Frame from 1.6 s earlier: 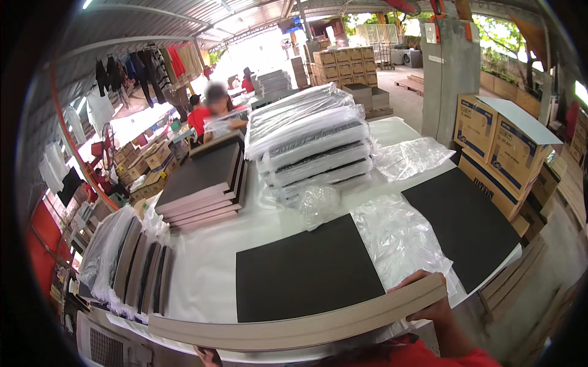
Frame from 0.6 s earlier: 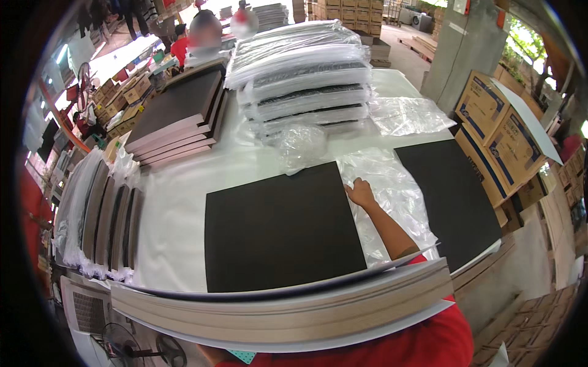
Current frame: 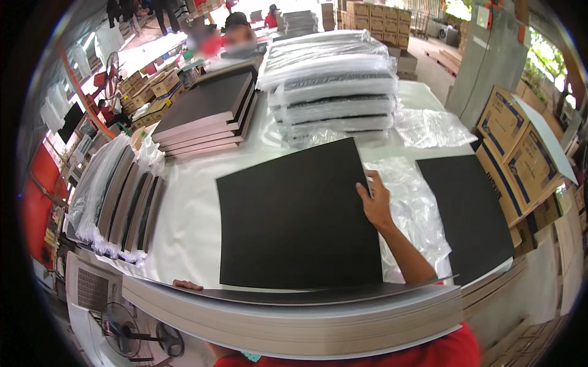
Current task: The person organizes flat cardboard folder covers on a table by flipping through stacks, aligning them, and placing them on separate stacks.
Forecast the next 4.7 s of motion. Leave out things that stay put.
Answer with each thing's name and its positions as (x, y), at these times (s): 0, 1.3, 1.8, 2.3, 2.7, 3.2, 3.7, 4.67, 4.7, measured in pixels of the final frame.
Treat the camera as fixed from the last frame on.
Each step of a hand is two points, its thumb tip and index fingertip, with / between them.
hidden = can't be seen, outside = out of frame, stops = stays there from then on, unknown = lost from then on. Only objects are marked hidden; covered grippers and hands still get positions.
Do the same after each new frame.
stack of black cardboard covers: (289, 323) (294, 319) (287, 281) (230, 222) (230, 219) (238, 222) (231, 221) (227, 218) (230, 215)
single black cardboard cover: (299, 220) (301, 295) hidden hidden hidden hidden hidden hidden hidden
left hand: (179, 294)/(184, 285) (185, 290)/(191, 286) (203, 291)/(209, 289) (151, 261)/(161, 261) (168, 210)/(169, 223) (180, 211)/(176, 221) (170, 210)/(164, 216) (252, 267)/(243, 264) (253, 266)/(244, 263)
right hand: (359, 184)/(364, 174) (472, 262)/(471, 250) (424, 280)/(428, 266) (301, 172)/(309, 173) (284, 201)/(294, 214) (279, 210)/(295, 219) (284, 199)/(304, 207) (273, 218)/(282, 223) (278, 216)/(284, 222)

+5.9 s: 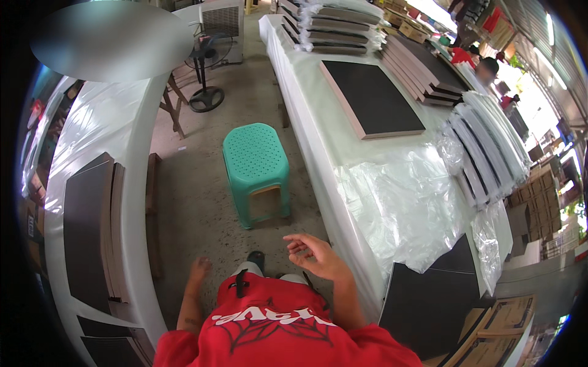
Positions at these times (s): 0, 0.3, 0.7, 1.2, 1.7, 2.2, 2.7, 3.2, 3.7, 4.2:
stack of black cardboard covers: (90, 231) (90, 231) (90, 231) (90, 231) (90, 231) (90, 231) (78, 217) (80, 218) (80, 214) (76, 219)
left hand: (208, 266)/(209, 264) (218, 269)/(217, 260) (230, 272)/(227, 271) (227, 290)/(228, 291) (165, 266)/(164, 266) (104, 176)/(98, 155) (107, 171)/(103, 166) (103, 169)/(100, 163) (101, 168)/(100, 161) (95, 142)/(91, 148)
right hand: (291, 259)/(288, 239) (309, 263)/(309, 245) (336, 264)/(341, 253) (298, 256)/(300, 243) (257, 246)/(257, 233) (196, 192)/(202, 184) (148, 149)/(152, 145) (119, 136)/(119, 138) (115, 141)/(118, 146) (73, 183)/(83, 188)

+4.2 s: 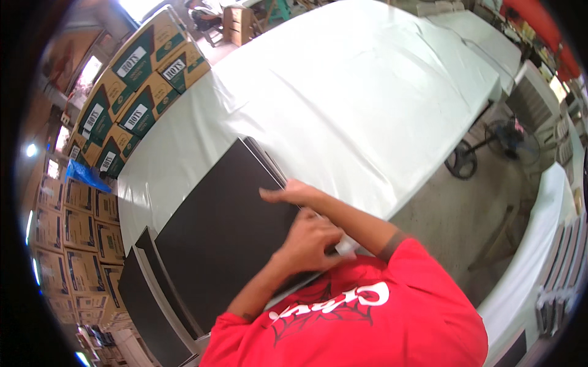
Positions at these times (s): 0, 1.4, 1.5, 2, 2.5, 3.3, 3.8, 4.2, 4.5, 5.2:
stack of black cardboard covers: (234, 234) (416, 172) (420, 169) (422, 145) (403, 129) (405, 119) (464, 130) (464, 155) stops
left hand: (348, 255)/(335, 244) (340, 148)/(326, 166) (344, 144)/(330, 161) (340, 115)/(337, 133) (272, 140)/(269, 122) (253, 126)/(239, 106) (456, 124)/(447, 84) (459, 145)/(442, 96) (459, 146)/(442, 97) (459, 140)/(440, 92)
right hand: (265, 196)/(278, 191) (472, 173)/(470, 180) (471, 177)/(470, 185) (478, 173)/(473, 173) (485, 166)/(479, 149) (498, 152)/(496, 142) (514, 146)/(531, 133) (524, 155)/(534, 149) (526, 156)/(535, 153) (525, 155)/(532, 138)

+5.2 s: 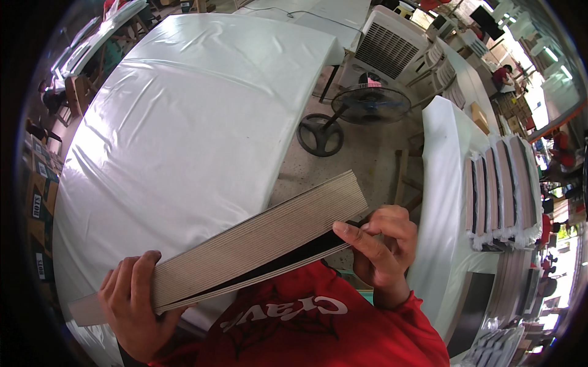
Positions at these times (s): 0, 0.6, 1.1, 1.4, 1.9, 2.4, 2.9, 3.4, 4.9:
stack of black cardboard covers: (250, 250) (247, 249) (250, 248) (250, 246) (249, 246) (249, 245) (248, 244) (243, 242) (249, 236)
left hand: (197, 307)/(148, 254) (195, 307)/(145, 254) (194, 297)/(147, 252) (194, 305)/(145, 251) (193, 304)/(143, 252) (193, 305)/(142, 250) (194, 301)/(143, 249) (191, 293)/(144, 248) (185, 294)/(138, 247)
right hand: (340, 234)/(339, 227) (334, 234)/(336, 227) (336, 246)/(348, 238) (324, 248)/(344, 215) (322, 247)/(345, 213) (324, 244)/(342, 211) (318, 249)/(338, 208) (322, 242)/(339, 207) (321, 250)/(348, 183)

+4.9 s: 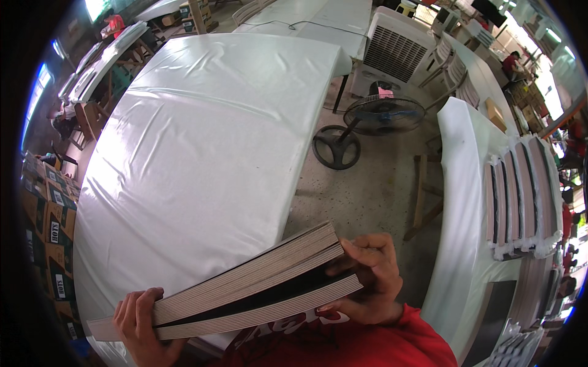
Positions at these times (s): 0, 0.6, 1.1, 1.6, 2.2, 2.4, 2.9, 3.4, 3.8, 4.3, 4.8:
right hand: (317, 308)/(343, 246) (317, 303)/(345, 247) (321, 304)/(345, 253) (311, 306)/(337, 231) (312, 307)/(337, 230) (311, 306)/(338, 231) (310, 305)/(340, 236) (310, 305)/(340, 236) (309, 302)/(343, 238) (310, 311)/(342, 228) (308, 309)/(335, 227)

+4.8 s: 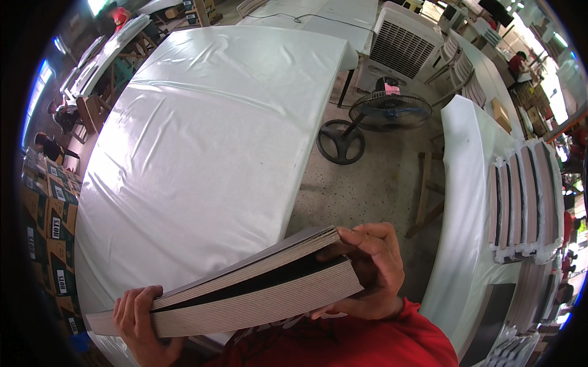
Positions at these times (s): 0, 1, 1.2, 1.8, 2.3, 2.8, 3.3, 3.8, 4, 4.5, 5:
stack of black cardboard covers: (248, 295) (248, 292) (247, 291) (243, 298) (192, 283) (191, 281) (253, 233) (441, 341) (482, 359) (486, 347) (478, 333)
single black cardboard cover: hidden hidden hidden hidden (225, 211) (282, 264) stops
left hand: (194, 334)/(151, 293) (192, 331)/(151, 292) (192, 331)/(150, 291) (202, 333)/(154, 295) (185, 366)/(111, 314) (121, 315)/(109, 295) (154, 236)/(153, 213) (359, 272)/(364, 240) (500, 302)/(496, 291) (518, 307)/(515, 296) (517, 281)/(515, 271)
right hand: (311, 314)/(342, 232) (310, 307)/(344, 236) (313, 306)/(343, 235) (312, 307)/(341, 232) (314, 273)/(314, 186) (341, 277)/(315, 214) (300, 248)/(316, 203) outside outside outside (474, 366)/(466, 364)

